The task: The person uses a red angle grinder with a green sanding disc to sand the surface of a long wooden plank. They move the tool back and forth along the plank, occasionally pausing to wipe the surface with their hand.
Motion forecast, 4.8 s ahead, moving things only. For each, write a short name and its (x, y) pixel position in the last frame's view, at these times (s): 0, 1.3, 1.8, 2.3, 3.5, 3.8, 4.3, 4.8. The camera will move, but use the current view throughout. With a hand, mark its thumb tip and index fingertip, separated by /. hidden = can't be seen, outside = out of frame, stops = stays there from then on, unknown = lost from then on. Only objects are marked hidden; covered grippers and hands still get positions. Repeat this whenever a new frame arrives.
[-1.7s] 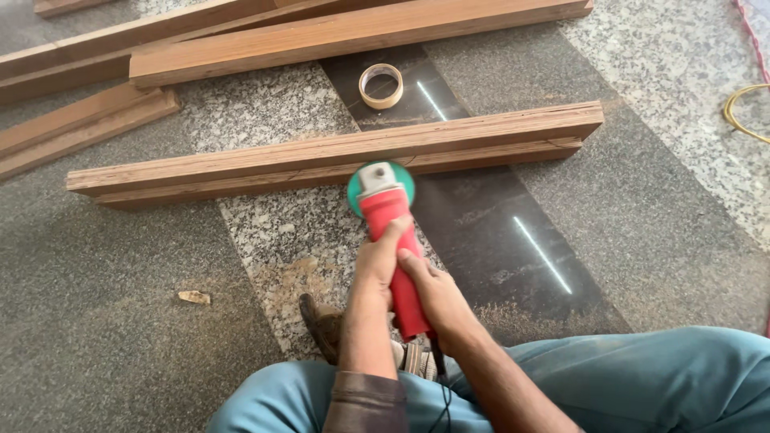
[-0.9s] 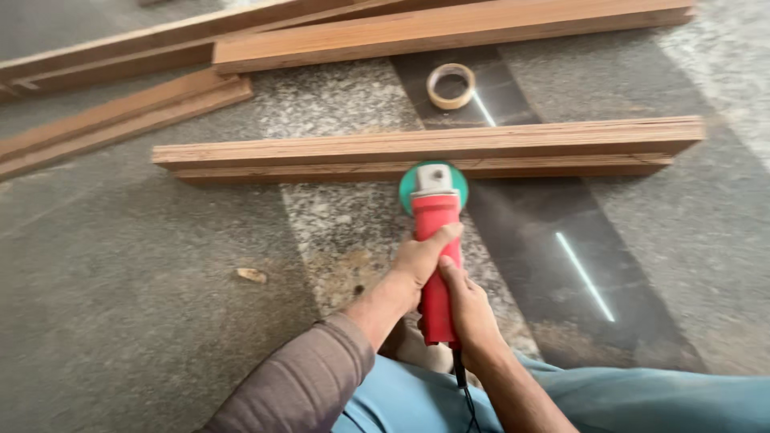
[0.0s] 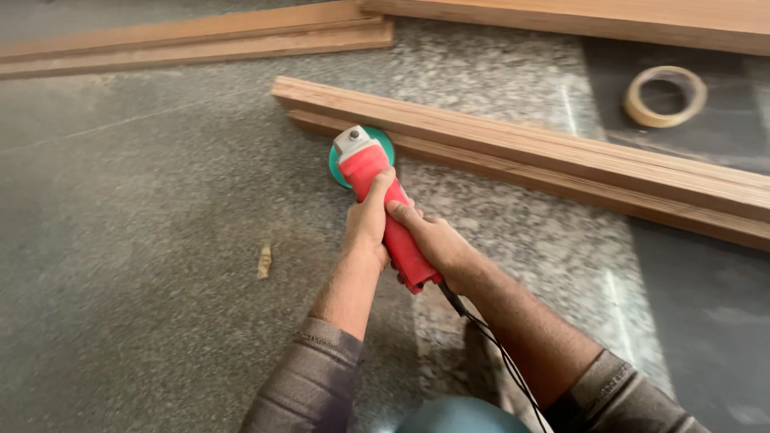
red angle grinder with green sanding disc: (377, 192) (274, 264) (415, 213) (573, 267) (567, 265) (585, 261) (575, 260) (621, 290)
long stepped wooden plank with layered edge: (541, 159) (541, 159) (541, 159) (541, 159) (588, 157) (511, 111) (515, 136) (752, 243)
left hand: (385, 170)/(394, 186) (263, 247)/(301, 254) (404, 226)/(445, 222) (592, 301)/(581, 269) (611, 306)/(580, 269) (624, 305)/(591, 265) (599, 287)/(582, 263) (656, 306)/(610, 277)
right hand: (395, 204)/(393, 245) (492, 248)/(503, 197) outside outside outside outside outside outside

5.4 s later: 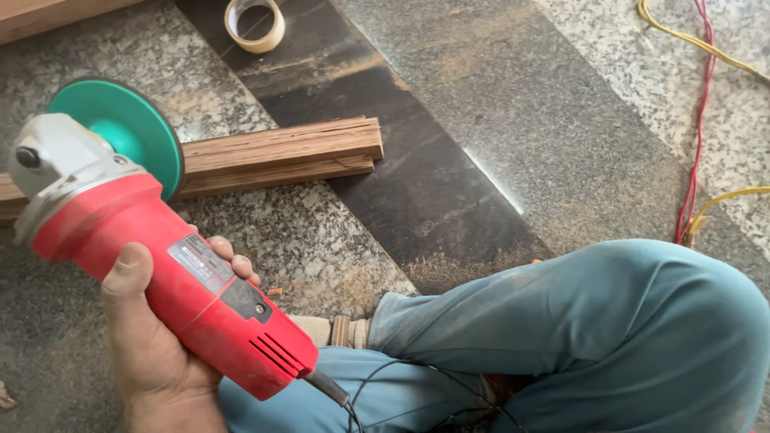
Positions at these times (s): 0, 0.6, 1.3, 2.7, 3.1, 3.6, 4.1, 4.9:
red angle grinder with green sanding disc: (138, 247) (121, 241) (108, 239) (521, 199) (525, 202) (438, 252) stops
long stepped wooden plank with layered edge: (192, 168) outside (26, 150) (169, 101) (187, 85) (213, 68) (243, 58) (248, 59)
left hand: (125, 253)/(183, 232) (113, 250)/(182, 222) (99, 265)/(174, 228) (496, 292)/(457, 213) (343, 140)/(305, 67) (321, 110)/(310, 74) (328, 109)/(324, 57) (331, 109)/(322, 57)
right hand: (334, 351)/(321, 324) (353, 176)/(365, 113) (374, 162)/(391, 110) (528, 180)/(501, 176) (520, 185)/(487, 192) (420, 247)/(421, 249) (424, 242)/(429, 238) (424, 249)/(426, 245)

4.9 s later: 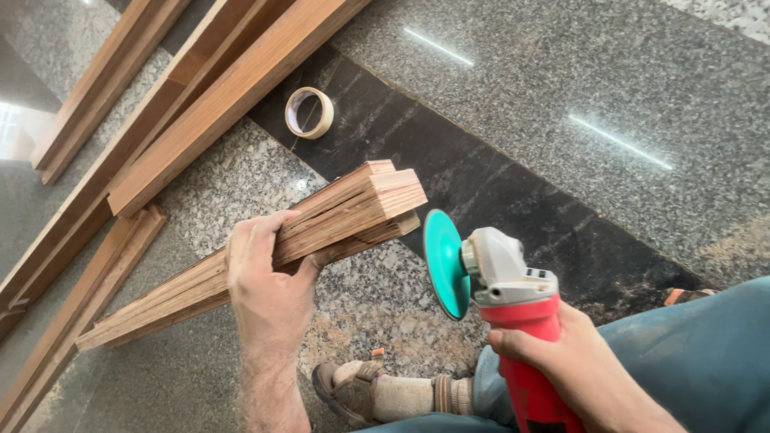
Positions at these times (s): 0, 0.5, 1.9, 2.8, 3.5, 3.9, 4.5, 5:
red angle grinder with green sanding disc: (523, 327) (521, 331) (520, 334) (610, 289) (631, 274) (647, 251) (683, 260) (662, 268)
long stepped wooden plank with layered edge: (229, 271) (231, 268) (231, 270) (256, 276) (268, 280) (272, 292) (254, 344) outside
left hand: (329, 248)/(294, 213) (332, 252)/(302, 212) (334, 252)/(306, 214) (378, 242)/(354, 209) (451, 224)/(401, 185) (307, 263)/(292, 308) (279, 319)/(278, 319) outside
right hand: (497, 336)/(505, 313) (495, 344)/(504, 313) (490, 341)/(492, 312) (591, 274)/(571, 264) (607, 257)/(579, 260) (631, 246)/(596, 242) (659, 245)/(642, 211) (678, 226)/(626, 229)

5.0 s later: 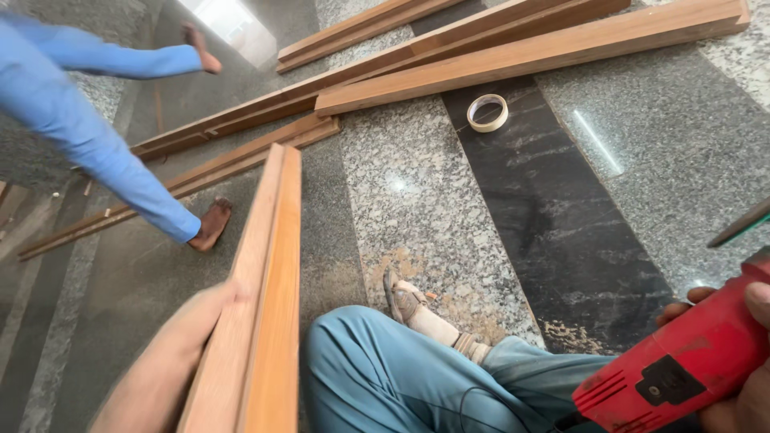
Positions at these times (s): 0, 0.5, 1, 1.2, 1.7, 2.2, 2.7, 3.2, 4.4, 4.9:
red angle grinder with green sanding disc: (716, 331) (710, 309) (720, 357) (739, 364) outside (691, 325) (663, 304) (589, 289) (548, 276) (556, 267)
long stepped wooden plank with layered edge: (255, 313) (278, 302) (299, 289) (298, 285) (358, 219) (517, 143) (558, 155) stops
left hand: (243, 325)/(252, 315) (279, 401)/(263, 385) (319, 314)/(275, 318) (314, 303)/(294, 314) (353, 278)/(330, 276) (473, 182)/(474, 155) (516, 186)/(504, 148) (625, 334)/(591, 263) (571, 275)/(567, 265) (581, 263)/(575, 259)
right hand: (751, 295)/(700, 299) (714, 289)/(679, 292) (721, 290)/(706, 299) (730, 299)/(713, 306) outside/(754, 289) (672, 318)/(657, 304) (651, 293)/(625, 287) (645, 294)/(610, 257) (587, 320)/(565, 317) (570, 282)/(538, 298)

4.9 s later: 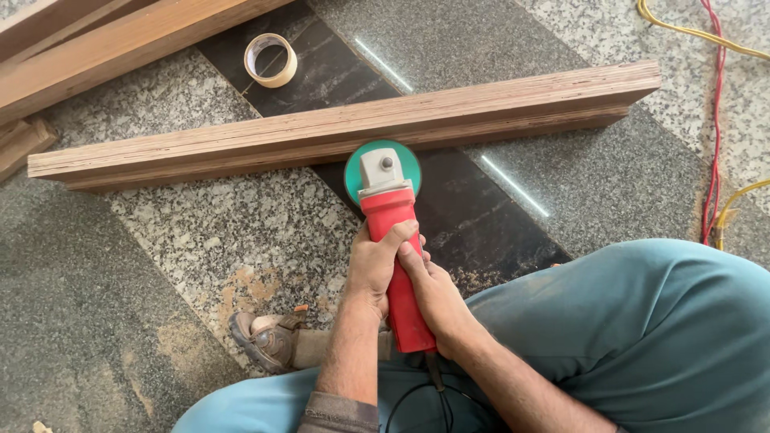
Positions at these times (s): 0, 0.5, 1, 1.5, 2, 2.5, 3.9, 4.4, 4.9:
red angle grinder with green sanding disc: (392, 231) (393, 227) (370, 227) (399, 226) (423, 226) (408, 234) (432, 213) (489, 200) (473, 206)
left hand: (411, 223)/(407, 216) (409, 221)/(406, 213) (389, 218)/(389, 214) (415, 219)/(412, 213) (442, 216)/(439, 216) (420, 226)/(419, 213) (452, 199)/(448, 195) (517, 190)/(506, 189) (498, 193)/(490, 193)
right hand: (408, 244)/(387, 264) (405, 247)/(392, 255) (382, 249)/(372, 257) (406, 248)/(393, 260) (431, 248)/(410, 264) (421, 256)/(408, 268) (447, 240)/(430, 275) (497, 227)/(460, 253) (481, 233)/(451, 267)

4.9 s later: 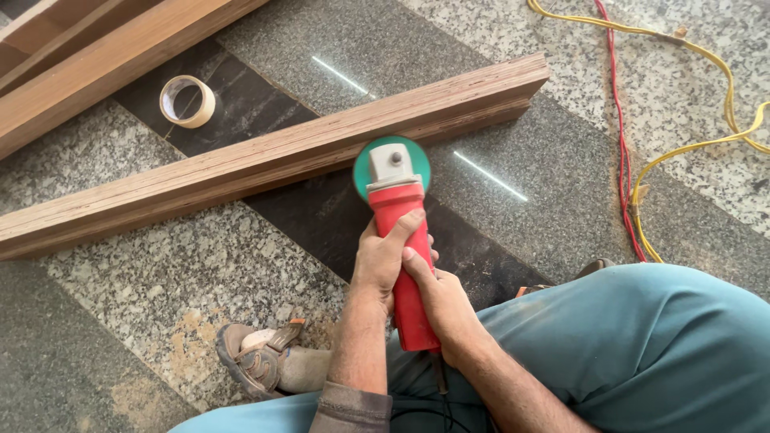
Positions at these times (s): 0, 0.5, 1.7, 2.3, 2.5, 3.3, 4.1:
red angle grinder with green sanding disc: (401, 226) (410, 222) (378, 230) (432, 214) (447, 210) (457, 208) (513, 197)
left hand: (417, 212)/(414, 211) (430, 211)/(427, 209) (392, 215)/(392, 213) (455, 199)/(448, 200) (472, 197)/(462, 201) (483, 199)/(474, 201) (544, 196)/(527, 195)
right hand: (411, 250)/(394, 286) (420, 248)/(401, 281) (391, 253)/(379, 290) (441, 237)/(414, 264) (455, 233)/(423, 258) (460, 234)/(430, 255) (510, 222)/(463, 234)

